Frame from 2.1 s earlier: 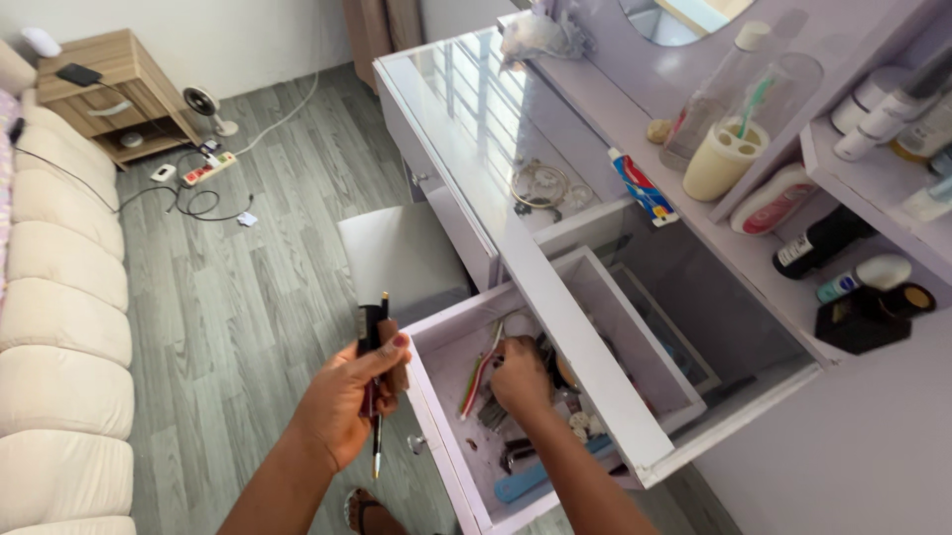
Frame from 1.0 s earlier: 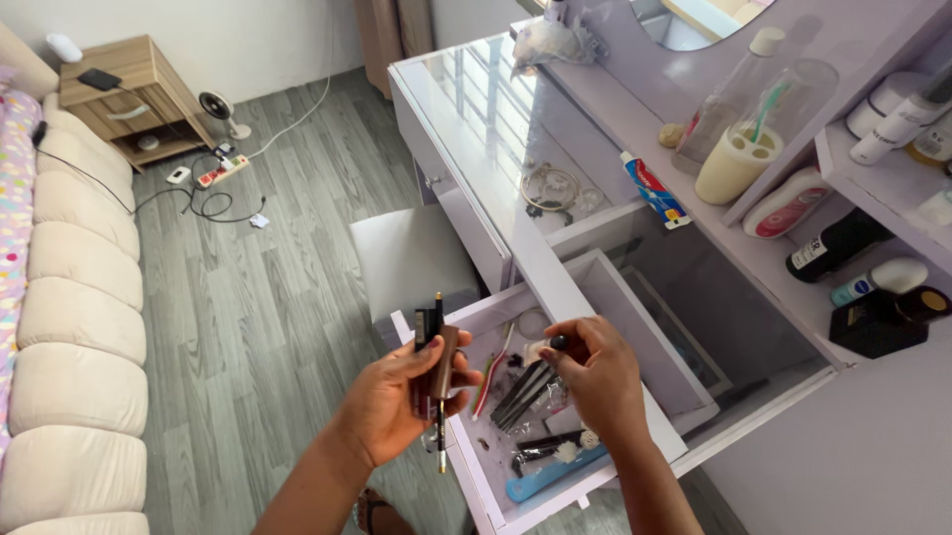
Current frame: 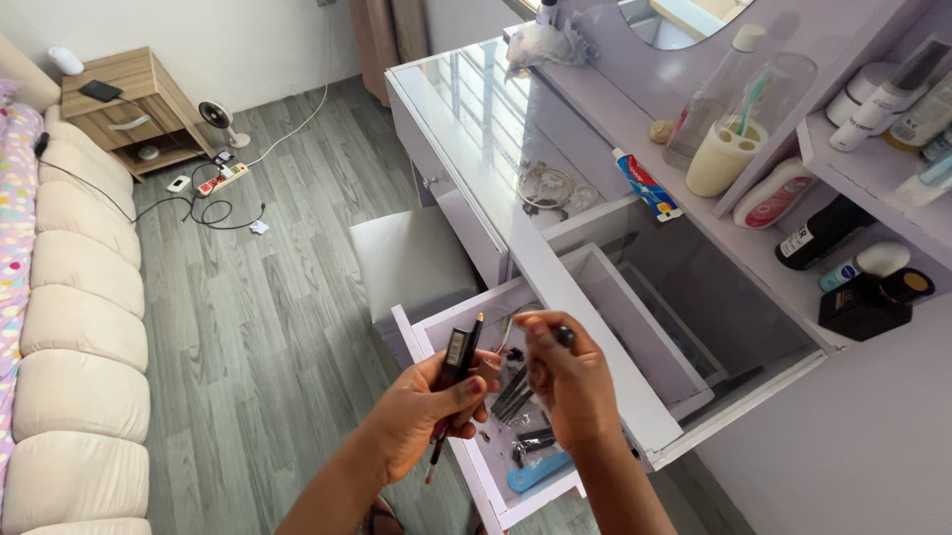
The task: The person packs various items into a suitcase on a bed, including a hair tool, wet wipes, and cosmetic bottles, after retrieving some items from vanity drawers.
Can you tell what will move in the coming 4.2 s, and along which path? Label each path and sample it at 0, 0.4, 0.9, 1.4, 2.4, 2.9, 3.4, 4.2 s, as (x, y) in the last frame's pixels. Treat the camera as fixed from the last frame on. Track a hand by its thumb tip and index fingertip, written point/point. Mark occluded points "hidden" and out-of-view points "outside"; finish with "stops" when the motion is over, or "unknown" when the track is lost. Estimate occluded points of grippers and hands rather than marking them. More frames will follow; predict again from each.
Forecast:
bunch of dark lip glosses and makeup pencil: (454, 374) (405, 372) (378, 397) (357, 375) (305, 395) (315, 384) (335, 384) (388, 376)
clear lip gloss tube with black cap: (553, 348) (556, 356) (399, 403) (572, 387) (423, 434) (509, 384) (533, 370) (538, 379)
lilac drawer with red sticker: (547, 386) (547, 386) (547, 386) (547, 386) (540, 385) (613, 343) (625, 344) (616, 356)
left hand: (478, 376)/(490, 362) (428, 387)/(438, 365) (370, 415)/(381, 384) (371, 403)/(381, 374) (313, 384)/(353, 332) (309, 359)/(357, 326) (337, 378)/(382, 331) (389, 360)/(422, 328)
right hand: (523, 327)/(516, 320) (527, 346)/(527, 330) (346, 406)/(381, 357) (525, 385)/(531, 347) (427, 449)/(424, 398) (511, 393)/(520, 345) (529, 377)/(541, 329) (541, 338)/(523, 318)

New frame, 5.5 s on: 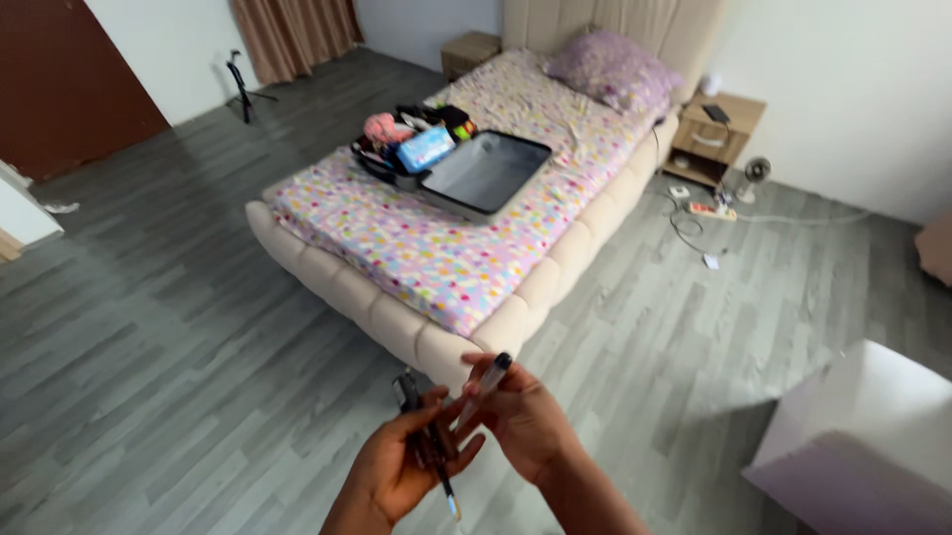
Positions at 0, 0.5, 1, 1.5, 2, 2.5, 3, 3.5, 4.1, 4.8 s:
bunch of dark lip glosses and makeup pencil: (425, 431) (259, 348) (154, 232) (101, 113) (109, 52) (146, 19) (210, 11) outside outside (366, 12)
clear lip gloss tube with black cap: (483, 388) (284, 284) (171, 180) (154, 94) (148, 40) (167, 11) (233, 3) outside outside (354, 9)
left hand: (431, 402)/(443, 389) (269, 318)/(273, 318) (170, 219)/(170, 223) (96, 89)/(122, 96) (112, 36)/(136, 45) (152, 4)/(170, 13) (218, 1)/(228, 8) outside outside (375, 10)/(376, 15)
right hand: (473, 387)/(467, 358) (284, 268)/(271, 274) (182, 165)/(170, 180) (165, 85)/(163, 86) (135, 44)/(141, 46) (153, 13)/(166, 10) outside/(233, 0) outside outside (361, 4)/(359, 8)

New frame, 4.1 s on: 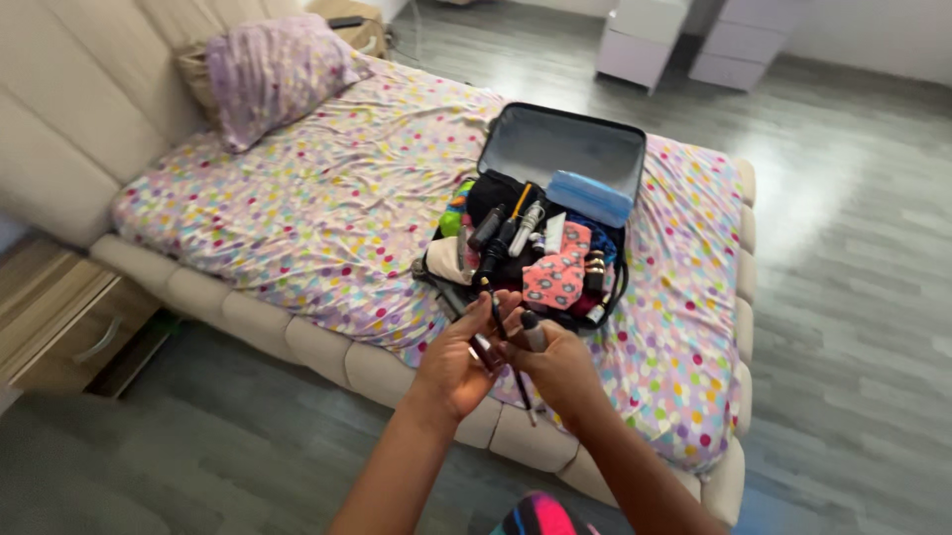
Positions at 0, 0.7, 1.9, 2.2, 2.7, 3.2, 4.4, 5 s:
bunch of dark lip glosses and makeup pencil: (491, 345) (508, 285) (497, 260) (520, 235) (531, 215) (535, 196) hidden (531, 212)
clear lip gloss tube with black cap: (534, 334) (555, 276) (592, 253) (583, 229) (590, 221) (581, 212) hidden hidden
white cosmetic tube: (553, 233) (553, 233) (553, 233) (553, 233) (553, 233) (553, 233) (561, 205) (560, 202)
left hand: (479, 303)/(496, 300) (519, 247)/(531, 244) (503, 247)/(508, 245) (529, 228)/(531, 230) (539, 214)/(539, 216) (546, 198)/(535, 197) (476, 281)/(480, 290) (484, 226)/(485, 226)
right hand: (498, 349)/(504, 346) (527, 269)/(530, 278) (575, 251)/(575, 250) (568, 229)/(571, 229) (580, 217)/(587, 219) (567, 215)/(580, 216) (548, 187)/(556, 192) (548, 207)/(573, 189)

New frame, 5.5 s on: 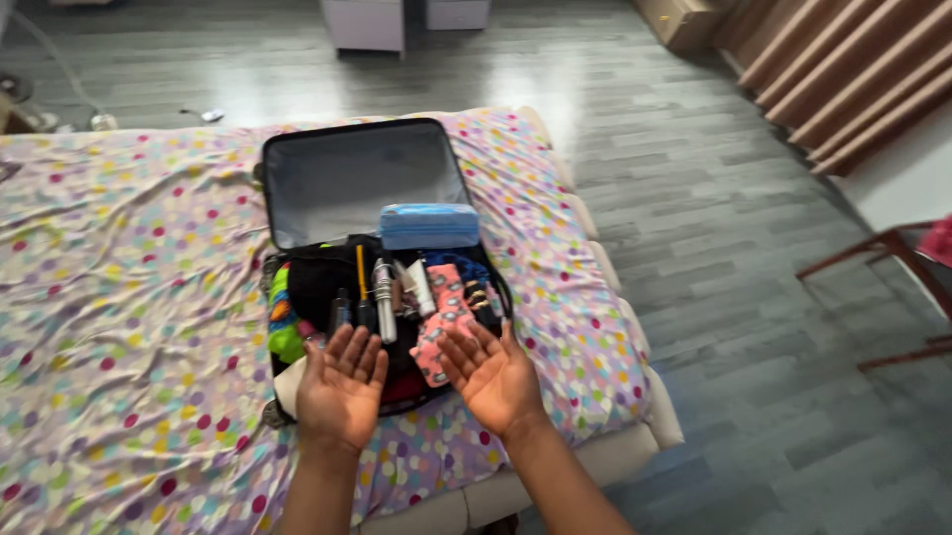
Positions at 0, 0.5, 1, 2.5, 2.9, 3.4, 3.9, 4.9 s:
left hand: (310, 350)/(350, 334) (508, 385)/(543, 379) (840, 444)/(877, 447) outside outside outside outside outside
right hand: (511, 328)/(474, 327) (662, 390)/(608, 377) outside/(951, 461) outside outside outside outside outside

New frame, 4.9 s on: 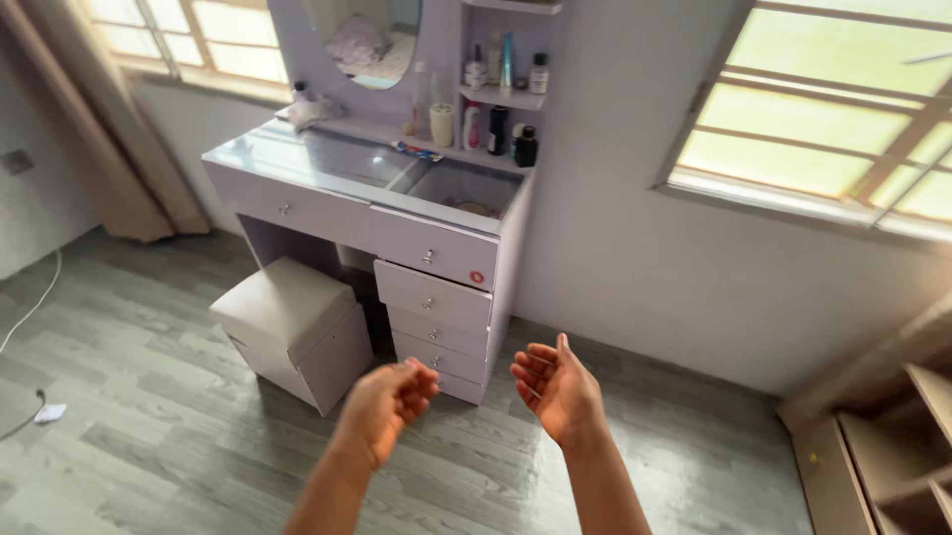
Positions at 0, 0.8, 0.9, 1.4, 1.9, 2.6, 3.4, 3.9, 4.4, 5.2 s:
plain lilac drawer with silver knob: (431, 299) (431, 299) (431, 299) (431, 299) (429, 294) (421, 286) (414, 311) stops
left hand: (413, 360)/(428, 371) (387, 235)/(394, 239) (391, 225)/(398, 229) (386, 231)/(392, 236) (373, 249)/(379, 255) (351, 267)/(359, 275) (354, 312)/(361, 320) (339, 316)/(346, 322) (336, 316)/(344, 322) (341, 327)/(348, 334)
right hand: (565, 337)/(534, 349) (525, 228)/(509, 240) (517, 224)/(505, 237) (471, 259)/(474, 268) (466, 294)/(473, 272) (448, 295)/(459, 292) (449, 345)/(443, 347) (447, 347)/(444, 348) (442, 322)/(454, 316) (435, 329)/(421, 325)

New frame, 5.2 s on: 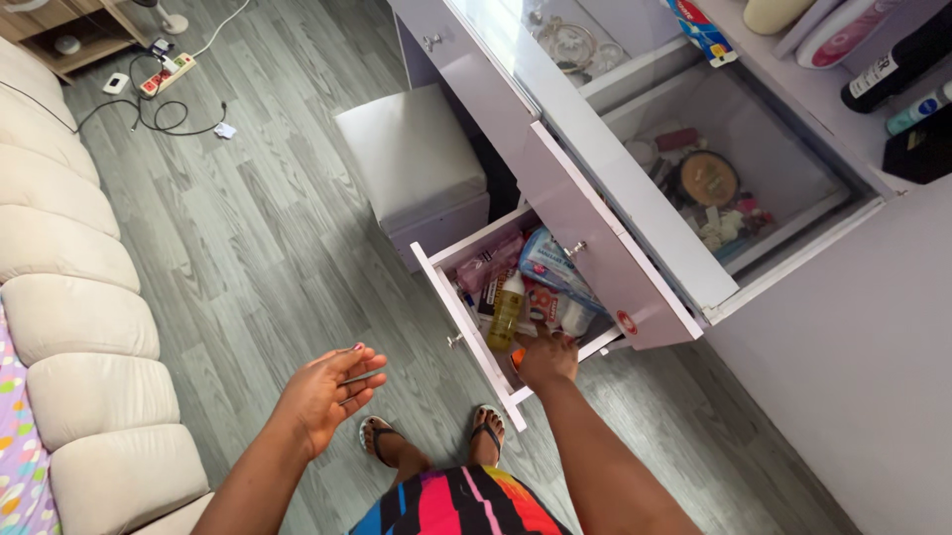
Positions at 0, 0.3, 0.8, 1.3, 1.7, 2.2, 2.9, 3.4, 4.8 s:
orange and yellow soap box: (521, 357) (522, 348) (543, 339) (405, 337) (367, 353) (325, 342) (308, 319) (352, 328) (362, 355)
yellow bottle with white top: (506, 312) (506, 312) (506, 312) (506, 312) (506, 312) (507, 305) (524, 312) (515, 303) (395, 309)
left hand: (359, 348)/(368, 356) (345, 344)/(359, 352) (365, 338)/(377, 347) (380, 299)/(412, 298) (353, 320)/(371, 310) (304, 309)/(324, 300) (294, 280)/(314, 280) (338, 291)/(359, 285) (297, 315)/(368, 281)
right hand: (523, 361)/(514, 336) (524, 354)/(518, 344) (559, 340)/(571, 330) (418, 393)/(403, 350) (453, 380)/(427, 334) (492, 322)/(501, 306) (491, 330)/(507, 314) (505, 322)/(514, 307) (491, 332)/(489, 332)

